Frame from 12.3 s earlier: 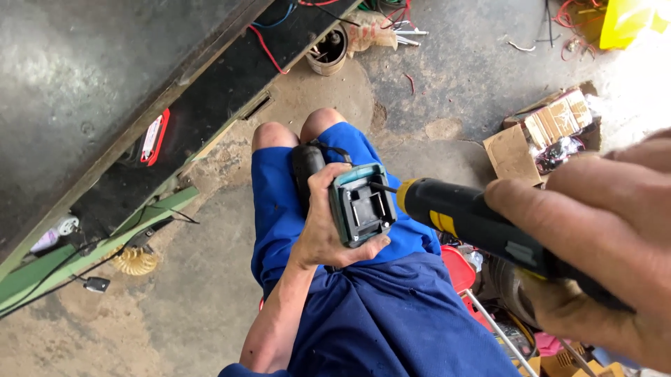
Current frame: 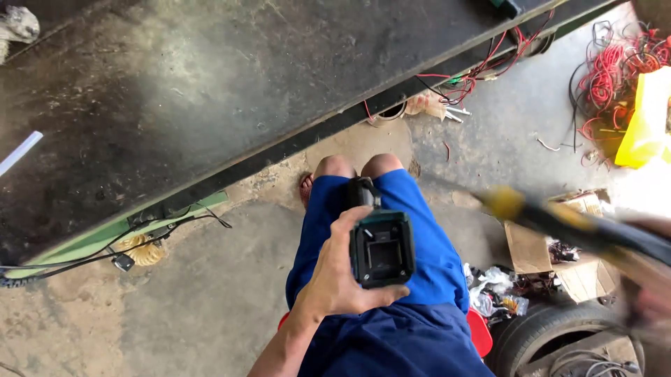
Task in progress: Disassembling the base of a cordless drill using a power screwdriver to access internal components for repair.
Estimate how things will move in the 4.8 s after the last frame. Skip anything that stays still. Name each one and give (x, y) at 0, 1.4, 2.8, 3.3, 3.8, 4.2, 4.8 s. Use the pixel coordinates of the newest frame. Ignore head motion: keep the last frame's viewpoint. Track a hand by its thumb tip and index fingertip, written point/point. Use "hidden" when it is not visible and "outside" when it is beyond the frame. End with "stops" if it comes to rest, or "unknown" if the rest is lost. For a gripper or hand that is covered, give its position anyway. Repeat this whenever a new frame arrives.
teal and black cordless drill: (377, 241) (377, 252) (379, 250) (389, 248) (393, 252) (406, 247) (402, 246)
black and yellow power screwdriver: (571, 226) (342, 137) stops
left hand: (406, 292)/(369, 210) (417, 283)/(379, 214) (391, 252)/(426, 256) (417, 245)/(435, 246) (417, 252)/(441, 247) (425, 241)/(442, 247) (419, 244)/(439, 245)
right hand: (622, 300)/(624, 242) (359, 190)/(338, 196) (452, 269)/(447, 257) (458, 272)/(458, 262) (440, 267)/(441, 256) (435, 260)/(439, 255) (423, 259)/(430, 254)

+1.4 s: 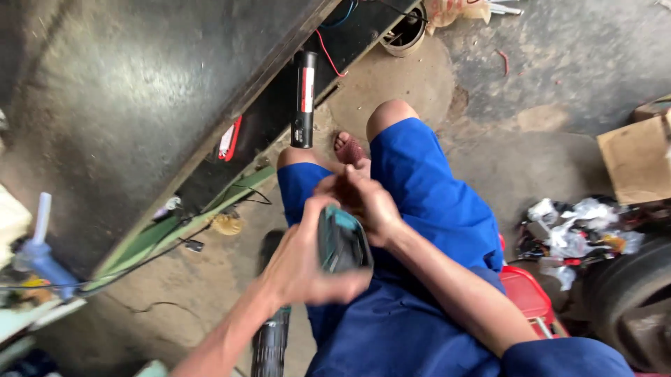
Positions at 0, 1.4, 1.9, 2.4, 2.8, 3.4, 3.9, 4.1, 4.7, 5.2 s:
teal and black cordless drill: (330, 251) (332, 250) (346, 244) (349, 249) (360, 244) (358, 242) (350, 241) (352, 239) (324, 245) (255, 251)
black and yellow power screwdriver: (304, 96) (304, 96) (304, 96) (304, 96) (304, 96) (304, 96) (304, 96) (304, 96) (304, 96) (312, 121)
left hand: (371, 284)/(340, 205) (324, 261)/(398, 244) (361, 247)/(410, 231) (359, 256)/(417, 232) (364, 245)/(417, 232) (358, 248)/(417, 229) (345, 243)/(413, 227) (347, 246)/(413, 228) (283, 249)/(385, 230) (215, 259)/(320, 239)
right hand: (340, 167)/(322, 177) (449, 247)/(443, 233) (459, 249)/(460, 237) (426, 251)/(425, 239) (414, 245)/(417, 241) (407, 242)/(416, 234) (411, 239)/(413, 232) (404, 239)/(415, 229) (417, 220)/(414, 214) (312, 87)/(321, 82)

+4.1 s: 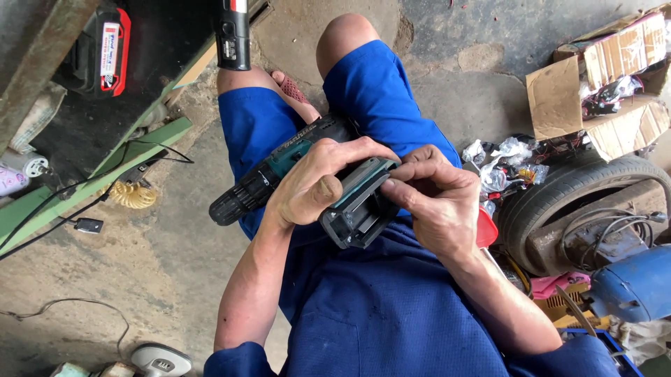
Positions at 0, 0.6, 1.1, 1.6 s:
teal and black cordless drill: (327, 186) (294, 196) (183, 218) (215, 222)
black and yellow power screwdriver: (233, 31) (233, 31) (233, 31) (520, 106)
left hand: (332, 194)/(399, 166) (234, 207)/(374, 168) (99, 239)/(289, 188) (208, 228)/(311, 199)
right hand: (381, 182)/(393, 170) (401, 156)/(392, 150) outside (589, 137)/(592, 103)

